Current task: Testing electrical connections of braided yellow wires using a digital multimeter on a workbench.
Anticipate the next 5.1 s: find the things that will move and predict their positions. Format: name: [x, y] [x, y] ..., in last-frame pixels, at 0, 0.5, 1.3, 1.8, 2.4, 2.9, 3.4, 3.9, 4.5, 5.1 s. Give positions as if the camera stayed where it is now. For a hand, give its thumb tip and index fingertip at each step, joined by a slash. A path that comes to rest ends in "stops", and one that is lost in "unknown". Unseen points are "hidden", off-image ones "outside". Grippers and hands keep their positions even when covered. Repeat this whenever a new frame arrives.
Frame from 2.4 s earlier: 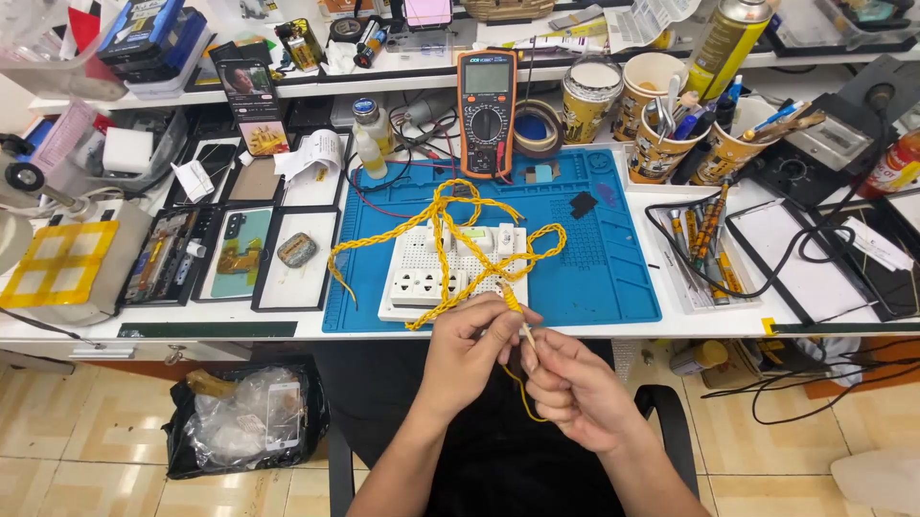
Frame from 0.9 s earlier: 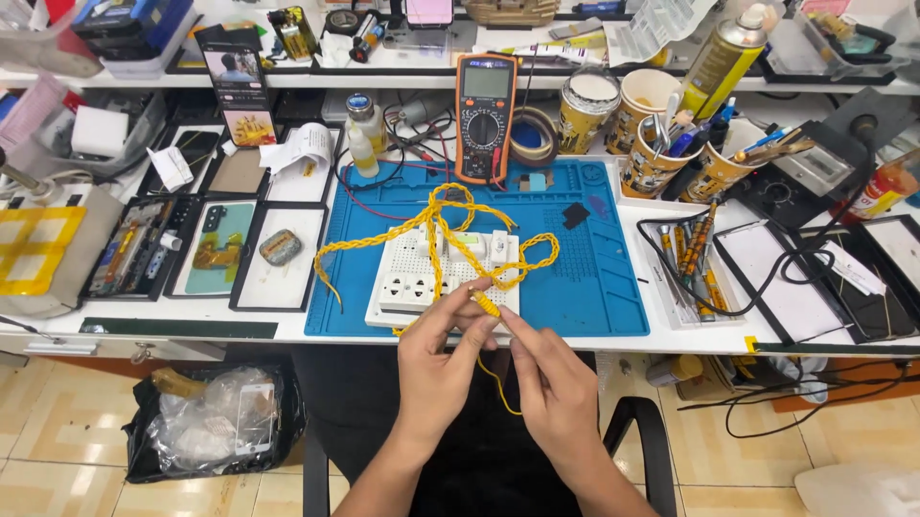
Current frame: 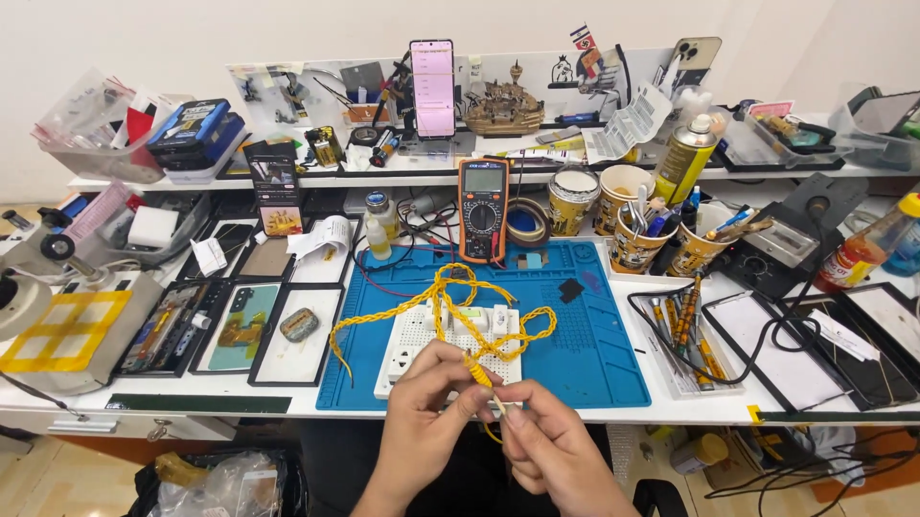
yellow wire coiled around a thin wooden stick: [480, 378] [444, 164] [454, 207] [453, 208] [455, 208] [450, 206] [448, 201] stops
left hand: [491, 389]/[498, 378] [452, 170]/[451, 178] [463, 208]/[468, 217] [462, 207]/[469, 212] [461, 212]/[470, 211] [458, 208]/[464, 217] [456, 205]/[462, 211] [454, 207]/[448, 191] [463, 214]/[456, 182] [458, 213]/[450, 180]
right hand: [509, 412]/[490, 408] [478, 209]/[477, 202] [474, 228]/[460, 235] [473, 227]/[467, 232] [476, 227]/[466, 238] [470, 231]/[468, 226] [479, 228]/[474, 226] [468, 227]/[467, 236] [476, 224]/[463, 232] [472, 221]/[459, 204]

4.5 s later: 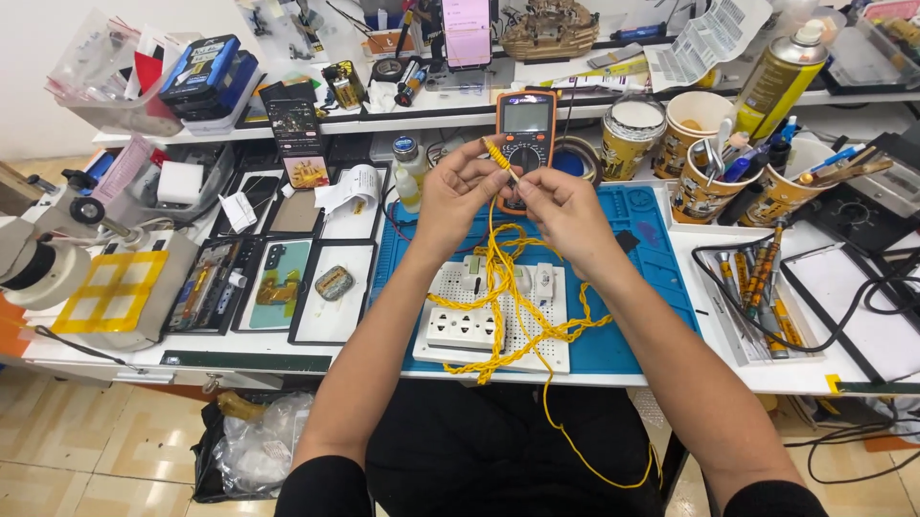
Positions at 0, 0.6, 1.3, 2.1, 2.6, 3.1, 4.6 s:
right hand: [523, 184]/[508, 194] [520, 184]/[505, 163] [527, 187]/[508, 171] [517, 189]/[512, 186] [518, 188]/[508, 202] [516, 194]/[500, 202] [516, 187]/[504, 165]

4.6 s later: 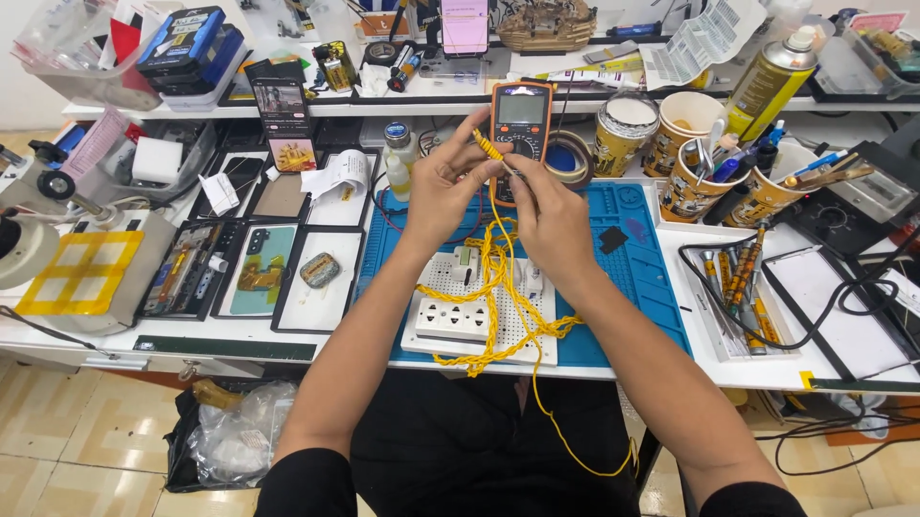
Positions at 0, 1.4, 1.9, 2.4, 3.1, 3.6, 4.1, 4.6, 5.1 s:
left hand: [502, 166]/[485, 108] [499, 174]/[485, 109] [499, 169]/[487, 121] [497, 160]/[485, 111] [500, 161]/[486, 127] [495, 166]/[486, 143] [496, 172]/[485, 112] [496, 164]/[486, 110] [496, 172]/[488, 130]
right hand: [516, 175]/[504, 153] [519, 183]/[502, 181] [516, 182]/[507, 177] [516, 174]/[503, 189] [516, 177]/[511, 176] [511, 182]/[506, 169] [515, 182]/[497, 195] [514, 178]/[512, 186] [514, 185]/[512, 210]

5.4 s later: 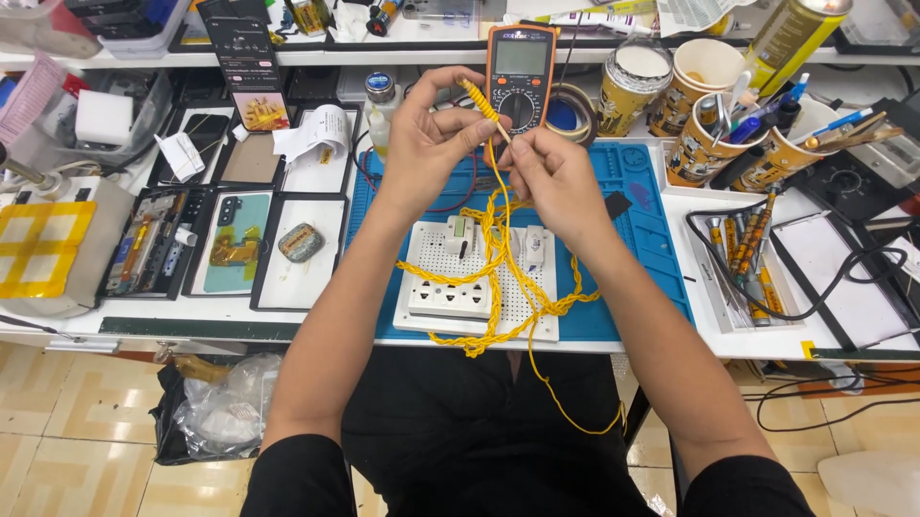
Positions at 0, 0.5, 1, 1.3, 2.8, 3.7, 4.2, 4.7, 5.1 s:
yellow wire coiled around a thin wooden stick: [483, 105] [481, 98] [496, 108] [511, 117] [522, 136] [513, 129] [515, 129] [494, 141] [500, 135]
left hand: [497, 125]/[480, 84] [494, 118]/[475, 79] [506, 127]/[494, 85] [522, 139]/[508, 94] unknown
right hand: [514, 143]/[504, 166] [511, 146]/[511, 128] [515, 132]/[503, 118] [531, 129]/[523, 143] [537, 144]/[537, 156] [530, 139]/[527, 152] [530, 137]/[528, 148] [509, 146]/[518, 170] [514, 141]/[520, 163]

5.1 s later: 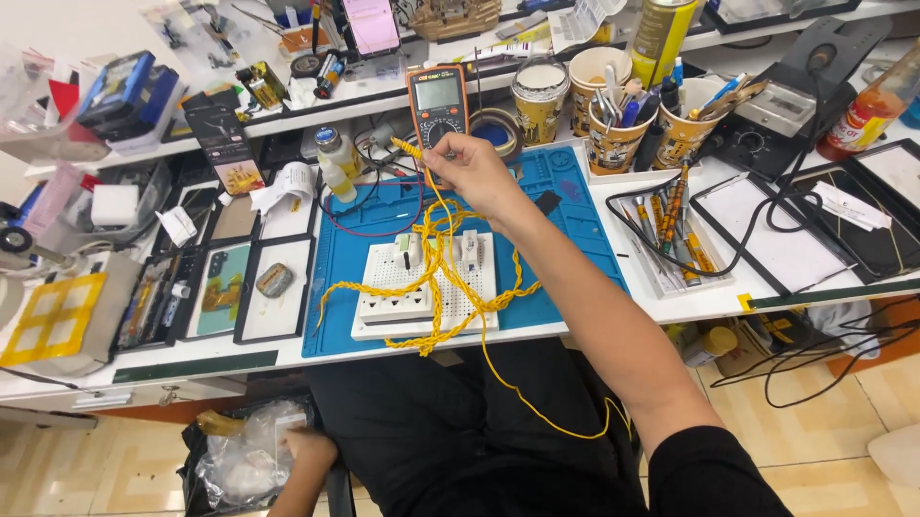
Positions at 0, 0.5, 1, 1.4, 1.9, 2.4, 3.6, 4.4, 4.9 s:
yellow wire coiled around a thin wooden stick: [410, 149] [417, 148] [464, 313] [440, 342] [426, 328] [410, 319] [401, 332] stops
left hand: [324, 443]/[312, 437] [352, 463]/[355, 464] [491, 346]/[474, 308] [469, 362]/[460, 336] [443, 340]/[439, 336] [425, 330]/[424, 322] [416, 352]/[405, 336] [422, 341]/[413, 326] [428, 348]/[419, 328]
right hand: [423, 152]/[432, 170] [434, 153]/[445, 173] [485, 317]/[473, 317] [459, 345]/[456, 356] [453, 348]/[438, 341] [442, 340]/[427, 339] [436, 365]/[430, 378] [441, 361]/[429, 356] [439, 364]/[433, 392]

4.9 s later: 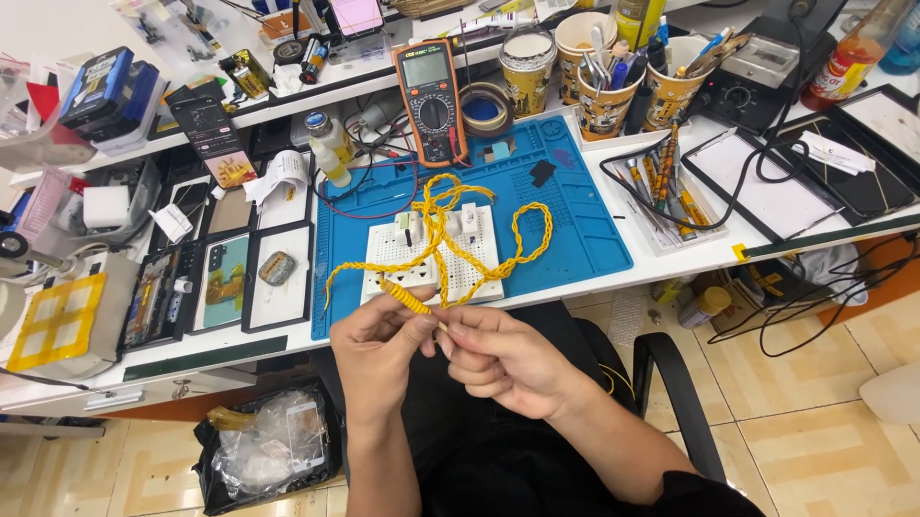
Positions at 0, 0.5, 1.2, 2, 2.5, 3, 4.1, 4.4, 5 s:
yellow wire coiled around a thin wooden stick: [410, 299] [409, 296] [423, 288] [412, 299] [412, 288] [409, 285] [409, 258] [412, 273] [441, 292]
left hand: [437, 311]/[426, 293] [436, 304]/[426, 296] [450, 304]/[437, 285] [438, 312]/[425, 302] [439, 299]/[422, 293] [431, 290]/[416, 290] [430, 272]/[413, 259] [432, 286]/[418, 273] [451, 315]/[441, 288]
right hand: [449, 325]/[446, 351] [454, 317]/[443, 332] [460, 307]/[447, 327] [453, 328]/[449, 348] [453, 314]/[438, 315] [446, 312]/[442, 300] [445, 294]/[441, 284] [450, 297]/[441, 296] [471, 324]/[468, 353]

